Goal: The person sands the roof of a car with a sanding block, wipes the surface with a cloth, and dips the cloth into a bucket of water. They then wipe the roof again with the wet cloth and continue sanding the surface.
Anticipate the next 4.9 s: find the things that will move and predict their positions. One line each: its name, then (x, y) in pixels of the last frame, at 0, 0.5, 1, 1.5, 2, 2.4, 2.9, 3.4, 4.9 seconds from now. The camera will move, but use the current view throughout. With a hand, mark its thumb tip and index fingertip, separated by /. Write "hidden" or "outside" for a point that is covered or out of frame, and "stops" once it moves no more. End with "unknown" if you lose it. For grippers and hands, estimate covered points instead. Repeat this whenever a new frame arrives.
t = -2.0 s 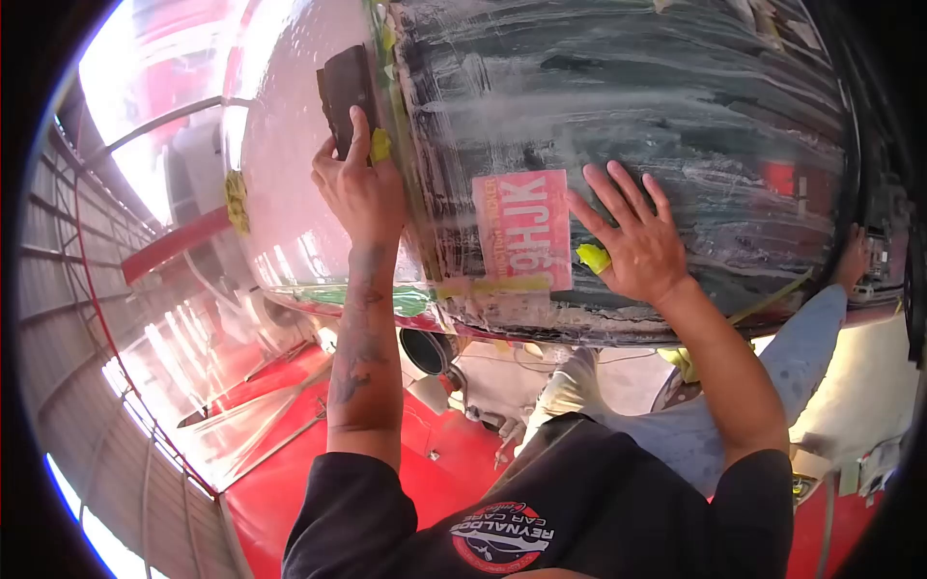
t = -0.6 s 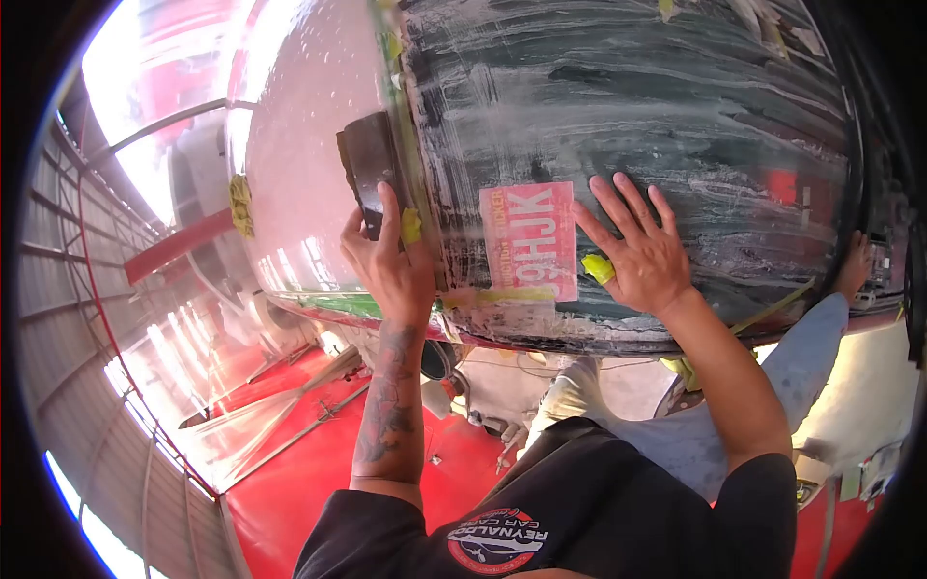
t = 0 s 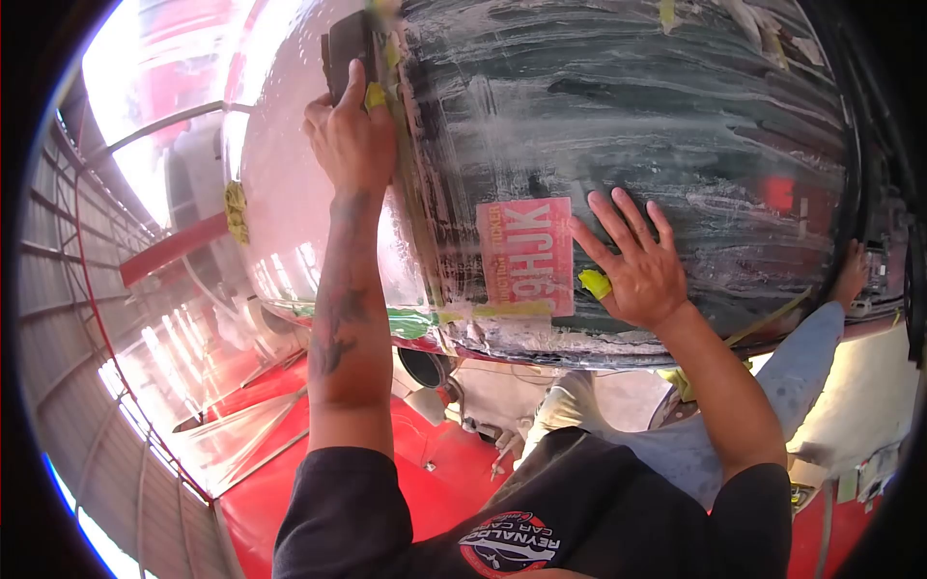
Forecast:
dark rectangular sanding block: (355, 80) (341, 13) outside outside (307, 113) (324, 165) (294, 178) (323, 200) (336, 233)
left hand: (369, 105)/(357, 64) (358, 30)/(349, 3) outside outside (326, 123)/(313, 96) (341, 184)/(325, 146) (316, 191)/(299, 158) (343, 211)/(321, 179) (354, 271)/(336, 235)

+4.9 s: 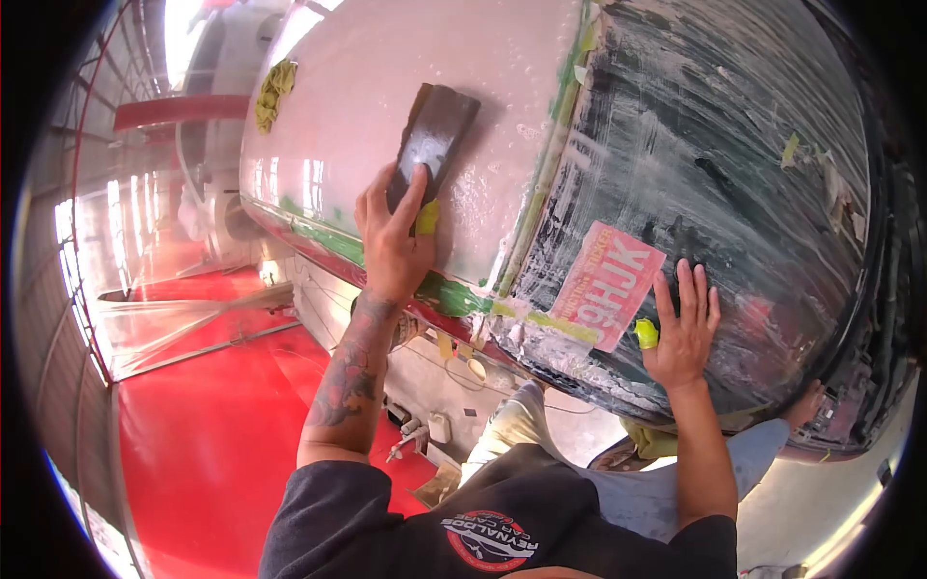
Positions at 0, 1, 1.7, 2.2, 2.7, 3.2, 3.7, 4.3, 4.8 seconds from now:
dark rectangular sanding block: (422, 166) (415, 72) (463, 26) (459, 8) (455, 27) (453, 27) (457, 26) outside outside
left hand: (416, 215)/(424, 169) (426, 92)/(418, 56) (467, 54)/(469, 13) (462, 29)/(457, 3) (472, 19)/outside (475, 19)/outside (482, 25)/outside outside outside

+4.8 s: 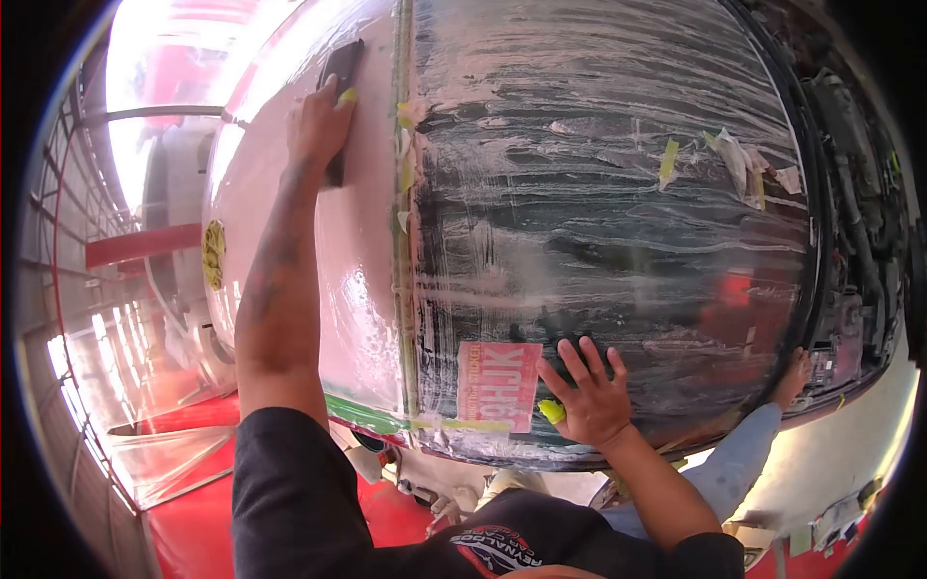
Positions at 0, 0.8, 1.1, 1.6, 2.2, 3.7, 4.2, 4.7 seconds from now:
dark rectangular sanding block: (333, 109) (330, 74) (335, 189) (329, 171) (311, 133) (322, 123) (330, 146) (330, 146)
left hand: (350, 96)/(336, 80) (341, 64)/(334, 49) (345, 199)/(336, 157) (331, 199)/(330, 160) (317, 137)/(315, 103) (316, 138)/(330, 102) (318, 168)/(330, 128) (325, 165)/(333, 128)

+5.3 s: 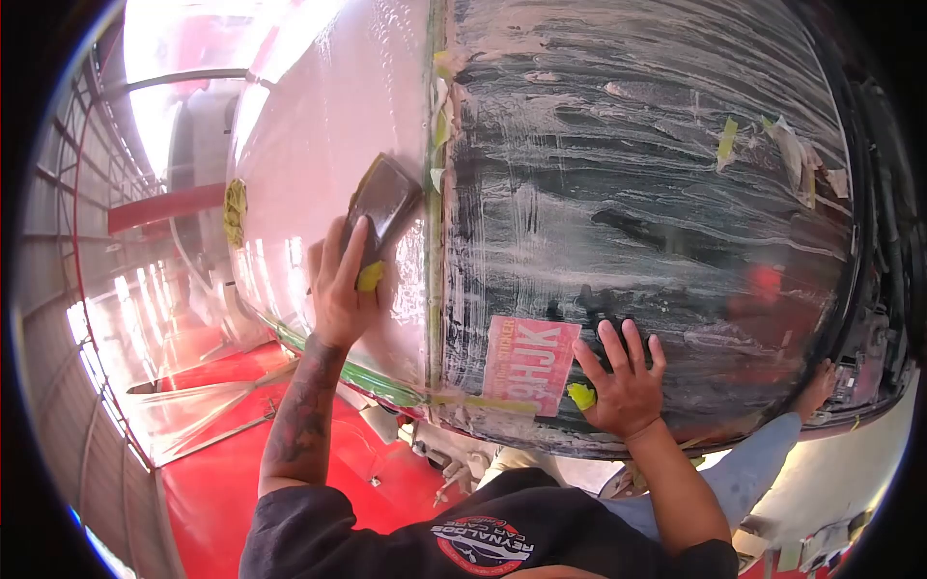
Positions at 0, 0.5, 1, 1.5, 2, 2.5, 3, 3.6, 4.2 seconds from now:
dark rectangular sanding block: (365, 232) (379, 291) (365, 288) (352, 263) (374, 223) (382, 135) (376, 86) (313, 156) (281, 189)
left hand: (363, 254)/(356, 212) (382, 319)/(372, 280) (378, 315)/(356, 276) (370, 281)/(349, 244) (394, 234)/(375, 191) (395, 133)/(381, 92) (388, 78)/(378, 46) (320, 166)/(310, 132) (299, 198)/(289, 167)
right hand: (577, 380)/(574, 342) (576, 379)/(577, 339) (586, 379)/(577, 338) (582, 379)/(577, 338) (578, 382)/(575, 340) (578, 381)/(574, 340) (574, 385)/(574, 342) (576, 381)/(577, 341) (562, 356)/(591, 312)

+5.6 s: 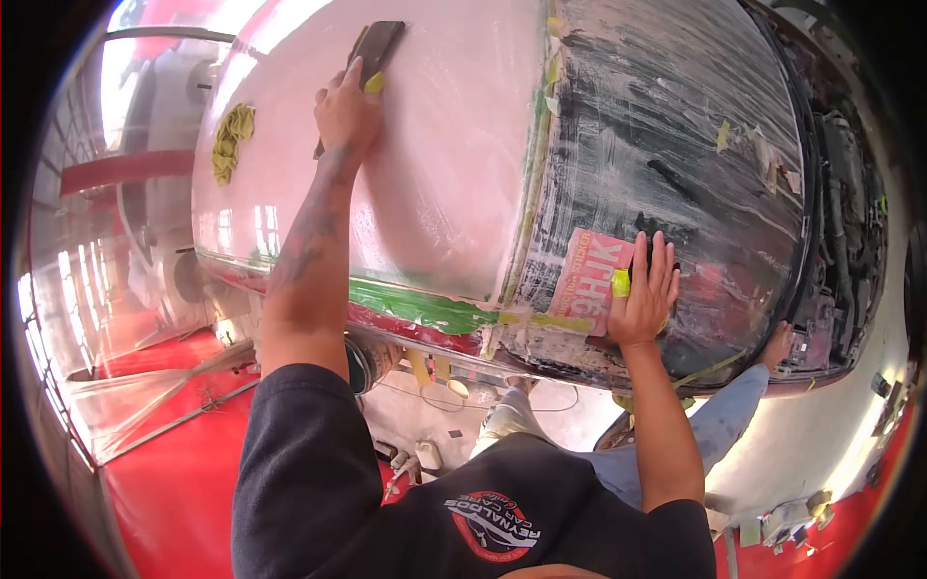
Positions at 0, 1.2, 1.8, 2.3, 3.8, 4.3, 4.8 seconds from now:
dark rectangular sanding block: (358, 83) (444, 68) (410, 20) (414, 68) (378, 47) outside outside
left hand: (375, 94)/(365, 63) (445, 77)/(448, 34) (412, 33)/(409, 5) (405, 85)/(407, 47) (381, 61)/(376, 32) outside outside

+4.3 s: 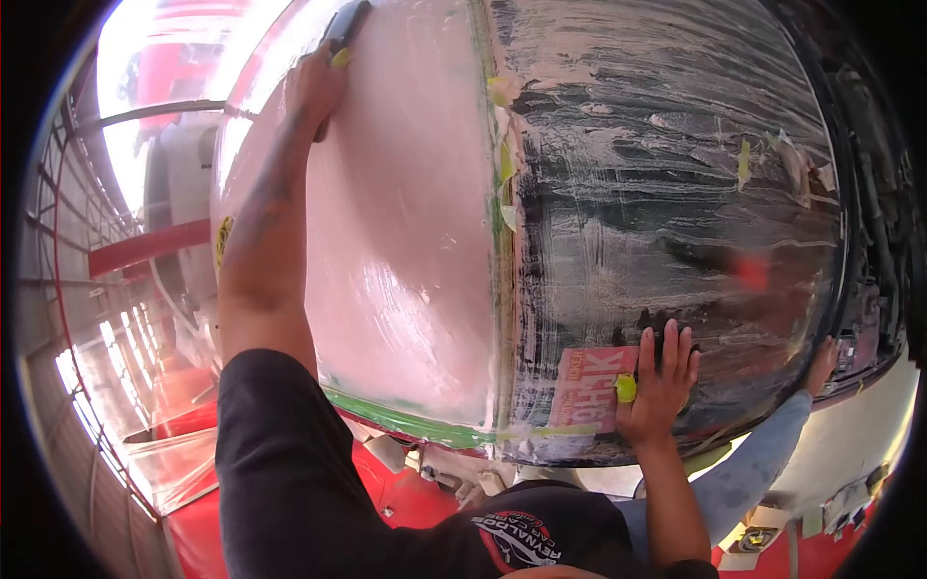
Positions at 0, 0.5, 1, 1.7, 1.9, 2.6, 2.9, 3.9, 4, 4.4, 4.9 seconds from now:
dark rectangular sanding block: (332, 55) (338, 40) (294, 130) (370, 302) (346, 281) (405, 348) (297, 238) (280, 209) (327, 261) (302, 152) (289, 126)
left hand: (344, 71)/(337, 49) (358, 52)/(346, 40) (306, 151)/(298, 124) (375, 324)/(357, 287) (369, 308)/(348, 274) (404, 358)/(384, 328) (319, 257)/(298, 230) (298, 226)/(283, 199) (341, 285)/(318, 251) (317, 170)/(302, 141) (301, 144)/(288, 121)

